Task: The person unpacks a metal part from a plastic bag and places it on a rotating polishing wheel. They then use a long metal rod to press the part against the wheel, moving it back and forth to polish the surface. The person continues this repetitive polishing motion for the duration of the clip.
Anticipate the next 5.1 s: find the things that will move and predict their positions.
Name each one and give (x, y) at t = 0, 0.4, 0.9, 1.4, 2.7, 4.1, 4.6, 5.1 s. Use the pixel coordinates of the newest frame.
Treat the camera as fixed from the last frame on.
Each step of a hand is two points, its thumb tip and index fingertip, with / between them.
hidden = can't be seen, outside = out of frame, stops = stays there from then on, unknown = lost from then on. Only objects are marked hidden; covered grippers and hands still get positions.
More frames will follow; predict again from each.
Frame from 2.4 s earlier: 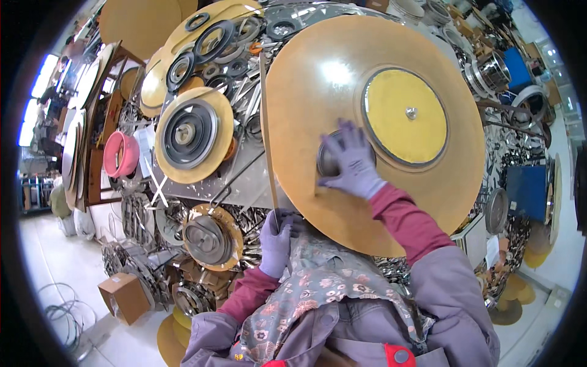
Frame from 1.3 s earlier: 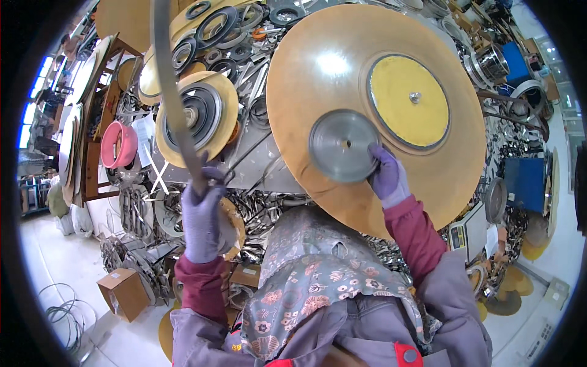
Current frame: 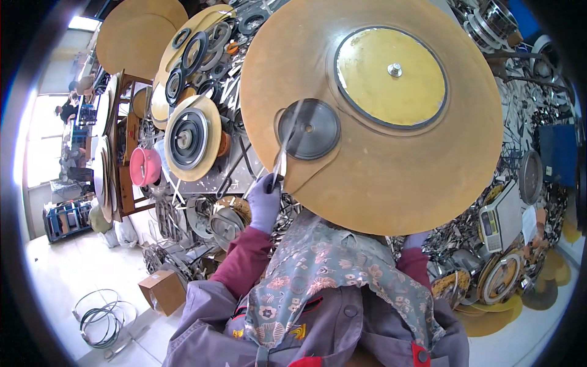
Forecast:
small grey metal disc coil: (309, 129) (309, 129) (309, 138) (304, 132) (306, 137) (309, 135) (308, 128) (293, 74)
long flat steel ruler: (288, 139) (172, 126) (224, 119) (296, 80) (263, 163) outside outside (522, 57)
thin round metal rod: hidden (440, 175) (346, 166) (346, 149) hidden (277, 174) (289, 166) (269, 112)
left hand: (275, 186)/(276, 178) (207, 200)/(205, 193) (236, 186)/(237, 176) (281, 150)/(286, 137) (253, 258)/(257, 245) (249, 223)/(247, 210) (262, 222)/(259, 198) (256, 154)/(253, 153)
right hand: (422, 217)/(426, 211) (438, 230)/(442, 216) (377, 204)/(376, 193) (395, 176)/(382, 155) (464, 202)/(468, 198) (346, 56)/(347, 57) outside (505, 47)/(503, 42)

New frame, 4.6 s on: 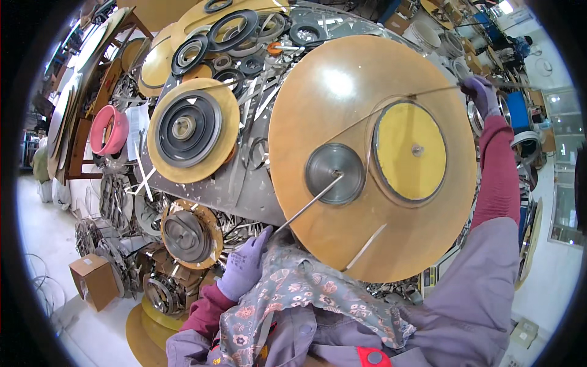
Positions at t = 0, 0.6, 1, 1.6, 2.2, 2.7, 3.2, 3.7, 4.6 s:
small grey metal disc coil: (335, 173) (332, 110) (331, 120) (325, 121) (324, 116) (331, 96) (331, 103) (335, 118) (336, 139)
long flat steel ruler: (468, 86) (510, 170) (509, 168) (497, 143) (462, 91) (456, 120) (423, 67) (473, 64) (420, 65)
thin round metal rod: (307, 206) (302, 142) (300, 151) (293, 154) (297, 149) (304, 124) (305, 135) (304, 147) (305, 173)
left hand: (263, 254)/(267, 229) (275, 181)/(269, 177) (269, 188)/(264, 185) (259, 192)/(257, 188) (265, 192)/(261, 190) (269, 163)/(267, 162) (275, 173)/(267, 172) (270, 187)/(266, 185) (279, 210)/(275, 209)
right hand: (467, 80)/(464, 80) (501, 159)/(501, 154) (499, 148)/(498, 147) (486, 217)/(483, 217) (429, 115)/(424, 114) (411, 152)/(409, 148) (406, 103)/(407, 102) (454, 62)/(455, 69) (406, 101)/(398, 93)

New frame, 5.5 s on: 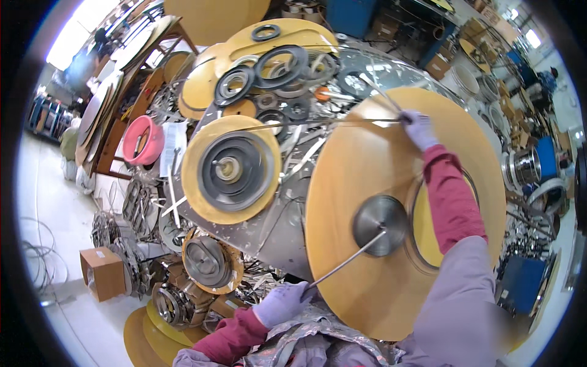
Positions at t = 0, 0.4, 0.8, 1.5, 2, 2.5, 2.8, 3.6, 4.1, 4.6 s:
small grey metal disc coil: (380, 226) (379, 220) (380, 206) (374, 222) (381, 215) (379, 210) (381, 214) (384, 219) (383, 217) (382, 215)
long flat steel ruler: (390, 101) (491, 244) (444, 317) (413, 255) (441, 199) (441, 198) (440, 200) (444, 205) stops
thin round metal rod: (346, 261) (342, 249) (339, 229) (335, 248) (343, 241) (340, 237) (342, 239) (345, 244) (344, 242) (344, 238)
left hand: (312, 296)/(305, 292) (305, 284)/(299, 280) (300, 261)/(292, 258) (299, 279)/(292, 274) (308, 275)/(300, 271) (307, 269)/(297, 266) (310, 269)/(299, 268) (310, 274)/(301, 271) (311, 272)/(300, 270) (308, 270)/(300, 266)
right hand: (406, 122)/(404, 118) (483, 274)/(486, 271) (439, 355)/(434, 350) (407, 276)/(410, 263) (431, 235)/(440, 224) (432, 236)/(439, 226) (432, 237)/(440, 227) (436, 241)/(443, 232) stops

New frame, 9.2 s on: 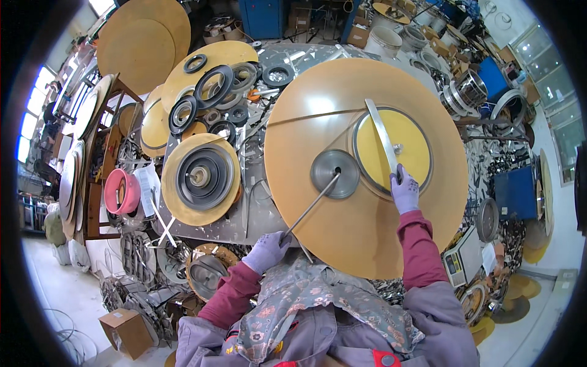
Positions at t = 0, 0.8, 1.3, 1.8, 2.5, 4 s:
small grey metal disc coil: (335, 173) (333, 173) (336, 174) (334, 174) (323, 156) (322, 156)
long flat steel ruler: (385, 141) (385, 139) (385, 139) (383, 141) (353, 187) (385, 213)
thin round metal rod: (311, 206) (313, 203) (312, 206) (313, 206) (306, 188) (302, 189)
left hand: (290, 240)/(284, 243) (290, 238)/(284, 240) (290, 240)/(285, 242) (291, 240)/(286, 242) (287, 223)/(283, 226) (285, 227)/(281, 228)
right hand: (393, 175)/(401, 166) (395, 175)/(401, 165) (393, 175)/(401, 165) (392, 176)/(400, 167) (371, 230)/(378, 214) (391, 249)/(391, 235)

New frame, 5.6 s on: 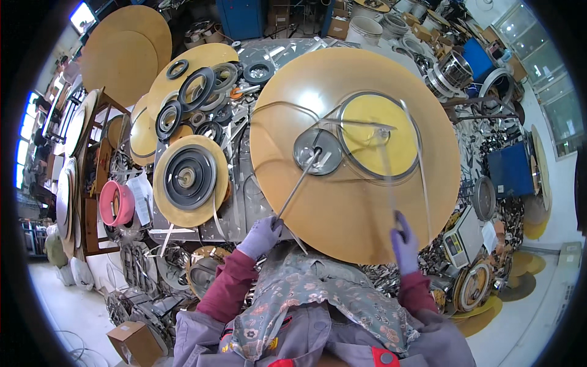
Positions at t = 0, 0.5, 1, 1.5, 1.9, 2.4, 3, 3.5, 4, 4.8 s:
small grey metal disc coil: (317, 152) (313, 149) (320, 148) (322, 152) (319, 151) (312, 143) (321, 177) (318, 164) stops
long flat steel ruler: (389, 188) (359, 189) (379, 119) (370, 125) (367, 121) (233, 205) (177, 204) (195, 143) (432, 103) (436, 229)
thin round metal rod: (297, 185) (295, 182) (303, 183) (304, 187) (307, 186) (311, 204) (318, 203) (317, 203) (306, 203) (295, 195)
left hand: (281, 224)/(277, 226) (280, 221)/(275, 225) (288, 222)/(284, 225) (287, 223)/(284, 226) (293, 224)/(291, 224) (307, 230)/(303, 233) (313, 237)/(311, 237) (304, 244)/(301, 244) (291, 247)/(287, 249) (272, 232)/(265, 234)
right hand: (394, 230)/(399, 215) (366, 219)/(361, 210) (387, 149)/(389, 143) (383, 158)/(386, 149) (388, 157)/(390, 145) (239, 192)/(232, 194) (174, 195)/(174, 197) (227, 107)/(219, 109) (443, 123)/(444, 120) (454, 260)/(448, 257)

